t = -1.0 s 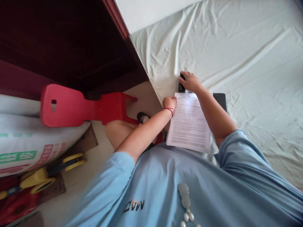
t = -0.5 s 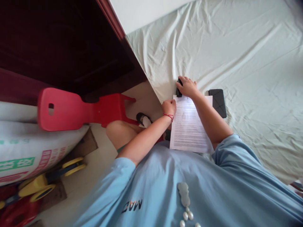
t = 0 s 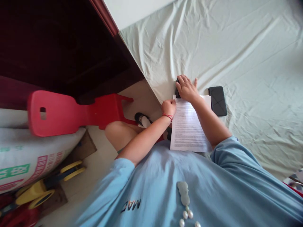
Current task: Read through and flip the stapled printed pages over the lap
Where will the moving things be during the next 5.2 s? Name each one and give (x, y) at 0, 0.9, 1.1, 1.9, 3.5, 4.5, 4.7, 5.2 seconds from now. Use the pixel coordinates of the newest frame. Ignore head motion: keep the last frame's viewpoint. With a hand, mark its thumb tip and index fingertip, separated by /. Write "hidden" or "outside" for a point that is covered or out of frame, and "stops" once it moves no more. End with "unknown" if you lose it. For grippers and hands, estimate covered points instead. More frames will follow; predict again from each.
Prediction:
stapled printed pages: (191, 124) (186, 124) (185, 122) (187, 121) (186, 123) (204, 95) (197, 98) (188, 118)
left hand: (174, 99)/(174, 107) (169, 110)/(166, 117) (167, 110)/(163, 117) (174, 125)/(175, 128) (176, 126)/(176, 128) (182, 109)/(179, 94) (180, 104)/(179, 97) (171, 113)/(172, 114)
right hand: (177, 82)/(175, 76) (196, 97)/(189, 96) (190, 115)/(185, 115) (193, 114)/(189, 114) (198, 114)/(202, 104) (207, 108)/(206, 100) (207, 106)/(205, 100) (200, 116)/(201, 124)

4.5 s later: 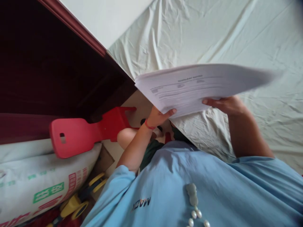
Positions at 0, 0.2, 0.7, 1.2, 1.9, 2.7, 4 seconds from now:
stapled printed pages: (194, 88) (188, 93) (186, 115) (188, 116) (191, 119) (187, 121) (188, 121)
left hand: (175, 108)/(171, 93) (172, 104)/(172, 96) (167, 113)/(171, 114) (170, 119)/(170, 125) (172, 118)/(171, 126) (168, 121)/(170, 128) (169, 119)/(170, 127)
right hand: (200, 101)/(199, 92) (199, 99)/(198, 93) (198, 110)/(201, 117) (204, 108)/(211, 116) (197, 95)/(194, 86) (208, 88)/(225, 78) (192, 110)/(190, 107)

